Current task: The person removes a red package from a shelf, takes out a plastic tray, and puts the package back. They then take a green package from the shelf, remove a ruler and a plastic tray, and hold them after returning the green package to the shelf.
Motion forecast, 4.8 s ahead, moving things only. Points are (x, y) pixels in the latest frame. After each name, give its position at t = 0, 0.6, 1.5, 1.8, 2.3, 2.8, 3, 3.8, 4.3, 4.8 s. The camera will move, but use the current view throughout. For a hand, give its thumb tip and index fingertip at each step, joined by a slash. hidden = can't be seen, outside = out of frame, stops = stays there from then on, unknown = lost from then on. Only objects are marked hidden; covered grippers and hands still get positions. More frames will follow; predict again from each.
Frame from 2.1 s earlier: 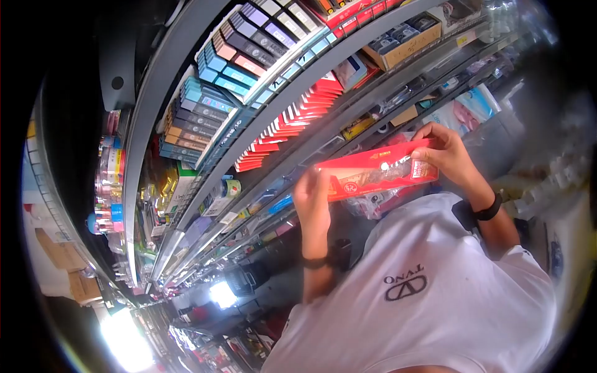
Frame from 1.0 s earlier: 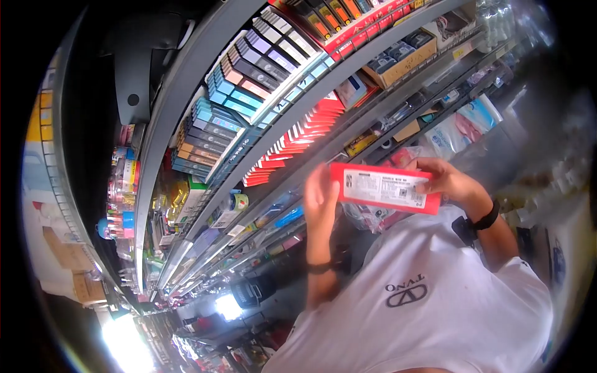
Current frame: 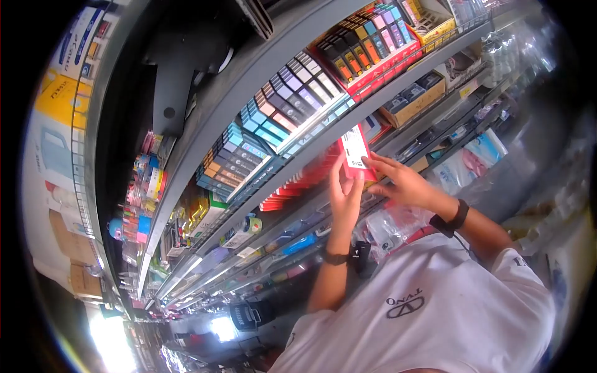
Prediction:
red flat package: (356, 152) (346, 140) (345, 147) (343, 149) (345, 147) (345, 145) hidden hidden hidden hidden
green ruler-set package: hidden hidden hidden hidden (361, 132) (406, 136) (423, 151) (355, 203) (356, 214) (369, 215)
left hand: (360, 173)/(344, 152) (354, 141)/(339, 125) (350, 146)/(333, 131) (349, 147)/(334, 131) (354, 146)/(336, 128) (356, 145)/(334, 133) (342, 148)/(339, 147) (336, 208)/(334, 200) (339, 227)/(340, 216) (368, 219)/(368, 209)
right hand: (371, 194)/(366, 159) (366, 147)/(356, 131) (360, 121)/(364, 114) (350, 143)/(352, 127) (362, 136)/(360, 121) (436, 137)/(434, 134) (461, 149)/(455, 148) (415, 201)/(398, 192) (392, 218)/(385, 210) (392, 204)/(379, 197)

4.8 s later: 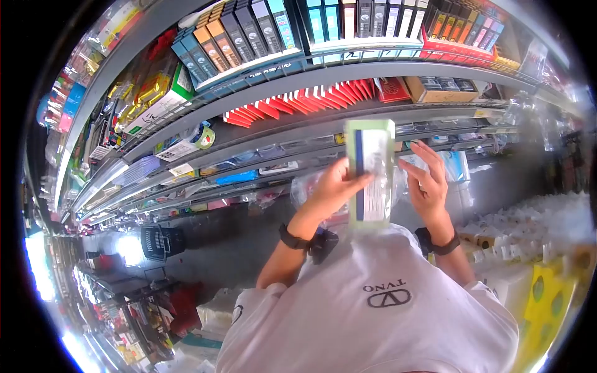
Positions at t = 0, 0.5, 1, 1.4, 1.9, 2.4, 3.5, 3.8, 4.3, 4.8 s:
green ruler-set package: (370, 173) (368, 166) (369, 169) (381, 167) (379, 170) (378, 164) (366, 163) (374, 170) (377, 169) (379, 173)
left hand: (370, 178)/(370, 166) (374, 179)/(372, 165) (364, 176)/(359, 155) (352, 168)/(351, 144) (349, 168)/(353, 149) (379, 194)/(362, 149) (375, 175)/(365, 153) (379, 182)/(367, 160) (386, 186)/(368, 160) (385, 193)/(377, 164)
right hand: (404, 173)/(403, 160) (394, 176)/(397, 161) (397, 175)/(395, 160) (395, 188)/(390, 176) (386, 194)/(381, 182) (391, 178)/(385, 162) (389, 181)/(393, 166) (393, 179)/(395, 168) (392, 181)/(396, 167) (399, 188)/(400, 174)

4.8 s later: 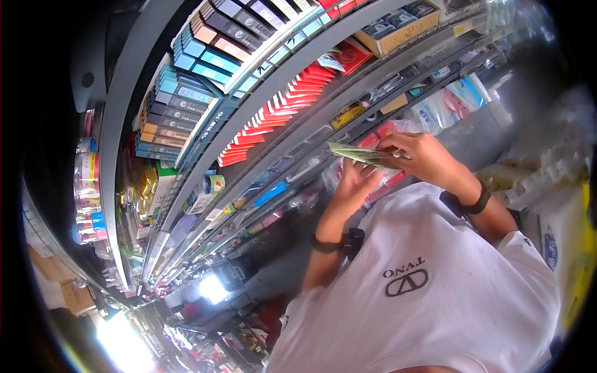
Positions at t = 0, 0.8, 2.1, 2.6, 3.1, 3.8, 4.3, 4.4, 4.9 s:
green ruler-set package: (364, 155) (389, 178) (373, 136) (378, 152) (380, 154) (366, 147) (341, 143) (344, 145) (351, 152)
clear plastic ruler and set square: hidden hidden hidden hidden hidden (389, 164) (410, 159) (409, 157) (403, 130)
left hand: (379, 173)/(363, 144) (399, 212)/(392, 163) (369, 160)/(367, 137) (371, 169)/(367, 144) (379, 177)/(369, 150) (369, 173)/(357, 147) (347, 169)/(339, 145) (352, 170)/(339, 144) (355, 185)/(346, 146)
right hand: (390, 163)/(386, 147) (405, 171)/(388, 163) (405, 150)/(390, 137) (398, 156)/(383, 145) (395, 169)/(383, 163) (403, 171)/(391, 165) (416, 169)/(408, 169) (417, 165)/(414, 163) (411, 142)/(406, 127)

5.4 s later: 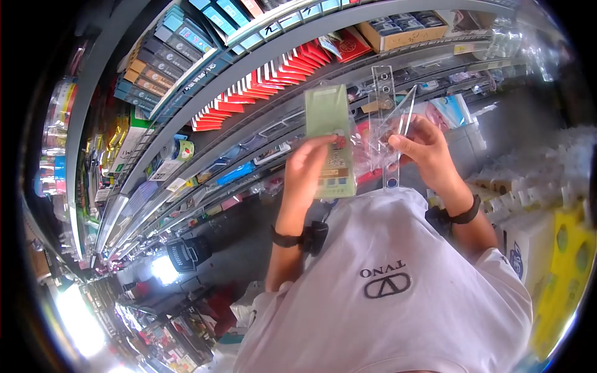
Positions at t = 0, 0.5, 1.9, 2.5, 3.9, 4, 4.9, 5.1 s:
green ruler-set package: (329, 141) (351, 137) (340, 135) (355, 141) (333, 131) (332, 131) (324, 130) (324, 136)
clear plastic ruler and set square: (388, 127) (387, 136) (409, 120) (385, 121) (382, 129) (380, 130) (390, 121) (409, 116)
clear plastic protractor: hidden (351, 130) (337, 137) (351, 146) (329, 122) (328, 122) (317, 124) (319, 130)
left hand: (327, 149)/(332, 138) (352, 146)/(352, 147) (343, 150)/(344, 144) (353, 153)/(349, 152) (327, 134)/(330, 130) (328, 135)/(330, 131) (319, 130)/(325, 130) (318, 138)/(325, 137)
right hand: (393, 136)/(393, 124) (385, 138)/(387, 134) (415, 109)/(409, 107) (385, 118)/(383, 117) (382, 133)/(375, 132) (381, 134)/(374, 133) (386, 121)/(385, 115) (402, 105)/(407, 105)

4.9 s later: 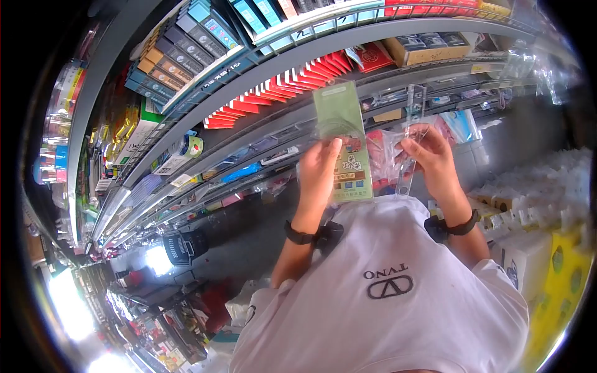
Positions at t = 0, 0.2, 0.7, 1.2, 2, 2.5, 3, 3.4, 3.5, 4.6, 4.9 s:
green ruler-set package: (343, 142) (343, 148) (356, 158) (352, 156) (361, 154) (362, 152) (349, 155) (350, 157) (350, 158) (367, 169) (368, 166)
clear plastic ruler and set square: (410, 140) (429, 136) (428, 131) (439, 131) (411, 148) (406, 146) (416, 137) (428, 134) (423, 132) (386, 163) (388, 164)
clear plastic protractor: (338, 134) (339, 141) (352, 151) (353, 149) (359, 143) (362, 140) (344, 141) (348, 144) (349, 145) (367, 154) (369, 151)
left hand: (339, 141)/(345, 141) (337, 149)/(343, 148) (352, 160)/(355, 158) (352, 157)/(354, 156) (360, 151)/(362, 151) (366, 152)/(363, 151) (351, 153)/(350, 156) (350, 156)/(349, 158) (352, 157)/(351, 158) (372, 169)/(371, 168) (370, 165)/(368, 168)
right hand: (407, 140)/(406, 133) (424, 125)/(428, 125) (410, 137)/(407, 134) (425, 126)/(426, 124) (393, 155)/(387, 149) (388, 153)/(387, 149) (431, 127)/(400, 126) (429, 135)/(416, 136) (426, 133)/(414, 136) (386, 161)/(382, 160) (385, 165)/(382, 157)

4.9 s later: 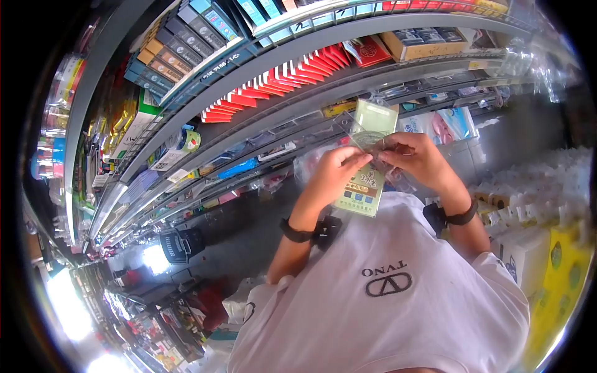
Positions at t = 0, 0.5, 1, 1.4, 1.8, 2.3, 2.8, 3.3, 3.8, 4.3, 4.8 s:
green ruler-set package: (366, 159) (361, 148) (361, 149) (363, 149) (350, 140) (347, 139) (333, 135) (354, 126) (362, 153) (368, 166) (353, 152)
clear plastic ruler and set square: (386, 157) (389, 167) (390, 167) (390, 153) (413, 119) (410, 123) (409, 128) (410, 128) (411, 128) (385, 152) (387, 153)
clear plastic protractor: (368, 144) (375, 147) (376, 147) (377, 147) (419, 121) (416, 121) (415, 126) (416, 126) (416, 129) hidden hidden
left hand: (368, 158)/(366, 161) (364, 155)/(364, 154) (366, 154)/(364, 154) (366, 156)/(362, 156) (346, 149)/(350, 139) (338, 153)/(331, 115) (308, 146)/(350, 126) (340, 145)/(335, 124) (343, 150)/(335, 136) (351, 158)/(351, 151) (333, 135)/(315, 119)
right hand: (383, 157)/(380, 149) (386, 161)/(378, 131) (386, 162)/(377, 133) (382, 162)/(379, 147) (418, 116)/(414, 112) (415, 123)/(410, 120) (414, 130)/(410, 125) (416, 129)/(411, 126) (416, 136)/(412, 131) (395, 176)/(390, 170) (394, 159)/(391, 151)

